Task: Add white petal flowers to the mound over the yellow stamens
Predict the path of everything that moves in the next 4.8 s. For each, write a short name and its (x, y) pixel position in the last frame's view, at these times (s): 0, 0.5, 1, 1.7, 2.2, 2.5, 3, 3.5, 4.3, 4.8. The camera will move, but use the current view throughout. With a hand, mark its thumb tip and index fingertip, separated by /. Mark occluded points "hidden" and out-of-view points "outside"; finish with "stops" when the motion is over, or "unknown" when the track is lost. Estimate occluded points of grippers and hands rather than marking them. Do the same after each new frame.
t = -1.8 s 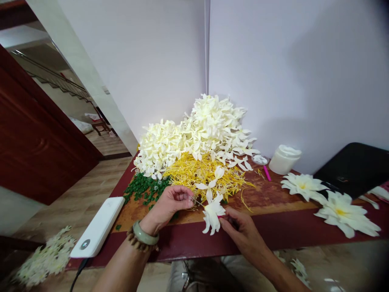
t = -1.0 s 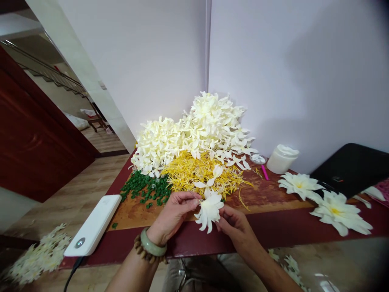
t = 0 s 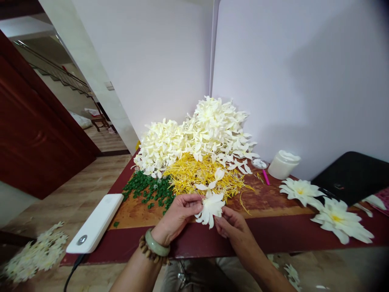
layered white artificial flower: (211, 208) (210, 211) (225, 206) (228, 207) (238, 203) (236, 204) (231, 204) (251, 199) (255, 198) (234, 203)
white three-lobed petal piece: (208, 187) (208, 187) (208, 187) (208, 187) (212, 189) (205, 175) (208, 178) (202, 178) stops
white three-lobed petal piece: hidden hidden hidden hidden hidden hidden hidden hidden (226, 154) (207, 181)
left hand: (204, 207)/(206, 200) (197, 195)/(198, 192) (194, 228)/(194, 228) (191, 203)/(191, 210) (203, 190)/(213, 187) (207, 174)/(208, 179) (211, 180)/(210, 184) (210, 169)/(207, 164) (226, 154)/(223, 152) (213, 184)/(213, 181)
right hand: (215, 215)/(215, 222) (214, 217)/(218, 227) (226, 214)/(227, 219) (231, 214)/(231, 217) (242, 210)/(241, 214) (238, 212)/(237, 215) (235, 209)/(239, 222) (254, 207)/(254, 213) (258, 206)/(257, 212) (238, 209)/(245, 223)

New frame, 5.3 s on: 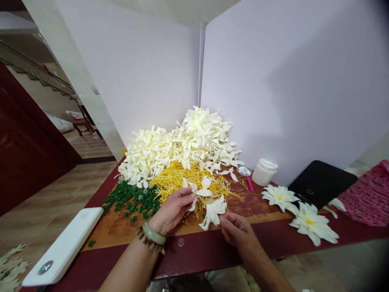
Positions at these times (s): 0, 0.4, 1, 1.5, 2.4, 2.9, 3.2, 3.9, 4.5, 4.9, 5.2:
layered white artificial flower: (214, 212) (213, 211) (212, 213) (213, 213) (208, 210) (208, 210) (211, 213) (207, 211) (199, 211) (197, 213) (193, 218)
white three-lobed petal piece: (193, 193) (194, 196) (195, 198) (195, 198) (201, 207) (201, 208) hidden hidden hidden hidden hidden
left hand: (198, 196)/(200, 192) (198, 198)/(200, 190) (198, 199)/(199, 187) (198, 200)/(199, 187) (203, 201)/(205, 202) (204, 202)/(206, 203) (207, 206)/(211, 206) (206, 211)/(212, 210) (205, 208)/(206, 212) (200, 212)/(194, 208) (193, 218)/(186, 222)
right hand: (218, 216)/(223, 229) (217, 216)/(222, 228) (217, 218)/(223, 229) (218, 217)/(222, 228) (214, 216)/(216, 226) (213, 217)/(215, 228) (213, 220)/(210, 219) (203, 219)/(204, 224) (203, 215)/(201, 198) (198, 218)/(196, 205) (195, 229)/(195, 209)

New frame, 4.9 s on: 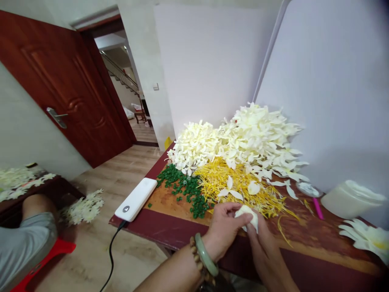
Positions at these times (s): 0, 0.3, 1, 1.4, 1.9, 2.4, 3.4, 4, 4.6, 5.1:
layered white artificial flower: (247, 217) (244, 220) (242, 226) (229, 228) (234, 229) (234, 222) (250, 228) (251, 215) (247, 205) (253, 208)
pink-handled needle tool: hidden hidden hidden hidden hidden (243, 234) hidden hidden (248, 221) (249, 231)
small green plastic calyx: hidden hidden (178, 199) (210, 201) (221, 202) (231, 207) hidden hidden hidden hidden
left hand: (257, 217)/(245, 210) (250, 220)/(237, 220) (181, 200)/(181, 198) (212, 201)/(208, 198) (222, 199)/(222, 200) (233, 209)/(233, 211) (249, 212)/(260, 216) (232, 197)/(240, 196) (252, 212)/(253, 215) (259, 216)/(260, 222)
right hand: (248, 222)/(243, 208) (243, 232)/(242, 211) (244, 233)/(242, 216) (236, 236)/(230, 216) (241, 235)/(233, 220) (236, 228)/(236, 210) (247, 242)/(240, 227) (254, 222)/(248, 230) (250, 223)/(244, 219) (253, 227)/(245, 217)

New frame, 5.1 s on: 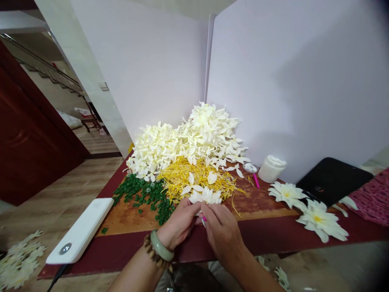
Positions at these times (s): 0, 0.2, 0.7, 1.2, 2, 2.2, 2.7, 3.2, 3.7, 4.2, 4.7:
layered white artificial flower: (205, 196) (209, 199) (207, 195) (203, 196) (209, 208) (209, 204) (204, 201) (203, 199) (204, 199) (205, 204) (203, 203)
pink-handled needle tool: (204, 218) (205, 214) (212, 219) (225, 205) (226, 195) (225, 196) (219, 199) (220, 201) (221, 202) (225, 197) (222, 195)
left hand: (210, 202)/(212, 207) (213, 199)/(211, 208) (209, 202)/(207, 203) (203, 198)/(206, 191) (212, 206)/(214, 209) (209, 207)/(212, 204) (199, 192)/(200, 201) (202, 198)/(205, 199) (208, 202)/(210, 199) (211, 204)/(210, 199) (209, 200)/(211, 192)
right hand: (206, 213)/(200, 207) (205, 220)/(199, 214) (210, 223)/(203, 214) (215, 199)/(212, 199) (213, 198)/(213, 192) (213, 196)/(218, 207) (211, 196)/(216, 208) (215, 194)/(212, 200) (211, 199)/(214, 208) (213, 198)/(212, 201) (211, 195)/(211, 198)

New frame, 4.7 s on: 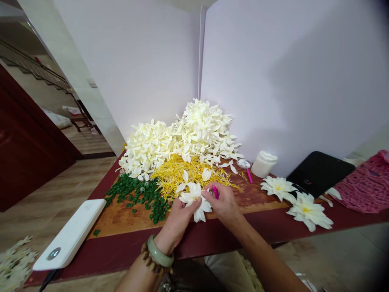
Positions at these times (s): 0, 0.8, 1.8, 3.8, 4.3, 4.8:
pink-handled needle tool: (215, 191) (216, 192) (220, 194) hidden hidden (251, 209)
left hand: (202, 197)/(205, 189) (200, 195)/(204, 191) (201, 195)/(205, 191) (173, 223)/(173, 223) (173, 211)/(172, 207) (181, 200)/(180, 195)

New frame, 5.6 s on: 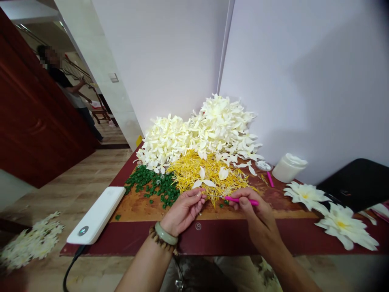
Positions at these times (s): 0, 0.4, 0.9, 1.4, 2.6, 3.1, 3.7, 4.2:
pink-handled needle tool: (242, 200) (235, 201) (234, 202) (233, 200) (219, 210) (210, 203) (217, 205) (214, 202)
left hand: (202, 195)/(204, 190) (202, 195)/(203, 194) (201, 196)/(202, 193) (202, 197)/(202, 193) (204, 196)/(205, 199) (205, 195)/(206, 201) (206, 195)/(206, 205) (210, 193)/(209, 202)
right hand: (240, 196)/(231, 200) (231, 199)/(223, 201) (230, 201)/(223, 203) (231, 199)/(223, 201) (218, 212)/(212, 207) (214, 206)/(209, 207) (218, 205)/(210, 190) (220, 202)/(211, 191)

